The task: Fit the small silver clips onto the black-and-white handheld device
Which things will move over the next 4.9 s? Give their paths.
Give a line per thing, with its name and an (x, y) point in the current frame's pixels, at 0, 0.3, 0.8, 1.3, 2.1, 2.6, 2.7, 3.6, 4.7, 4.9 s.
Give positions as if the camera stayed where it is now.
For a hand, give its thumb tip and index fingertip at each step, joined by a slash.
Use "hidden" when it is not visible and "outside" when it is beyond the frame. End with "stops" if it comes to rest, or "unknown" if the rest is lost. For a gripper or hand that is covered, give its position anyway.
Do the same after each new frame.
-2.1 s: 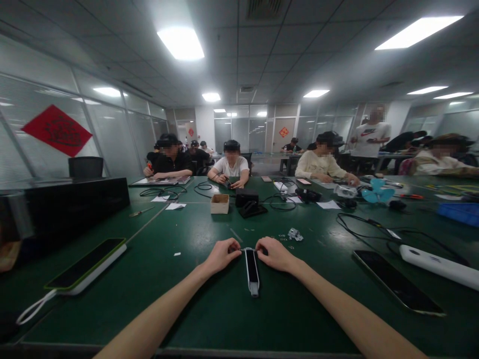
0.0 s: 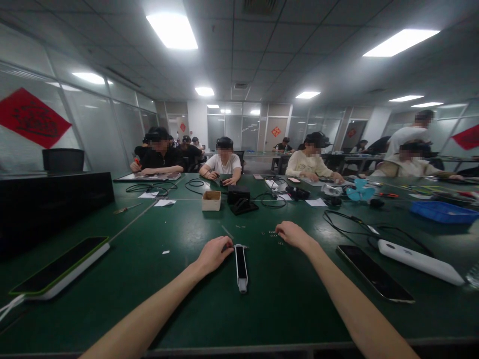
right hand: (280, 232)/(278, 235) (276, 235)/(276, 237) (276, 237)/(277, 237) (275, 234)/(277, 237) (240, 247)/(238, 251) (240, 246)/(238, 249) (240, 246)/(238, 248) (240, 245)/(238, 248) (249, 248)/(250, 250) (249, 248)/(248, 249)

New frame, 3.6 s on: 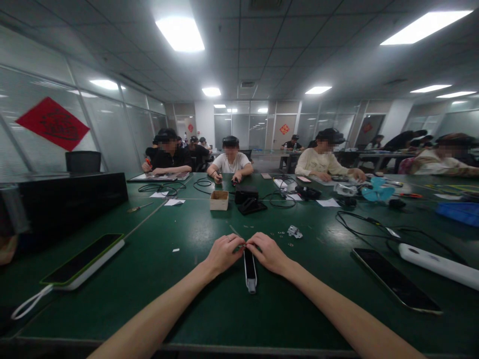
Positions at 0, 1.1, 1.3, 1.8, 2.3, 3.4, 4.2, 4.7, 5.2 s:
right hand: (249, 245)/(247, 248) (259, 248)/(259, 250) (258, 248)/(257, 249) (258, 248)/(256, 250) (256, 248)/(255, 250) (287, 233)/(283, 233) (282, 234)/(282, 237) stops

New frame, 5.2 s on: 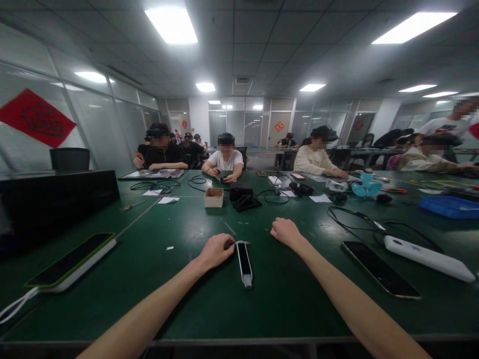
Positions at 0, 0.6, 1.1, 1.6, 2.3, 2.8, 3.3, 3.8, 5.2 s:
right hand: (274, 228)/(276, 232) (270, 230)/(272, 232) (244, 239)/(244, 243) (242, 242)/(241, 246) (252, 244)/(250, 244) (251, 245)/(250, 245) (251, 245)/(250, 245) (251, 245)/(250, 246) (278, 235)/(280, 237)

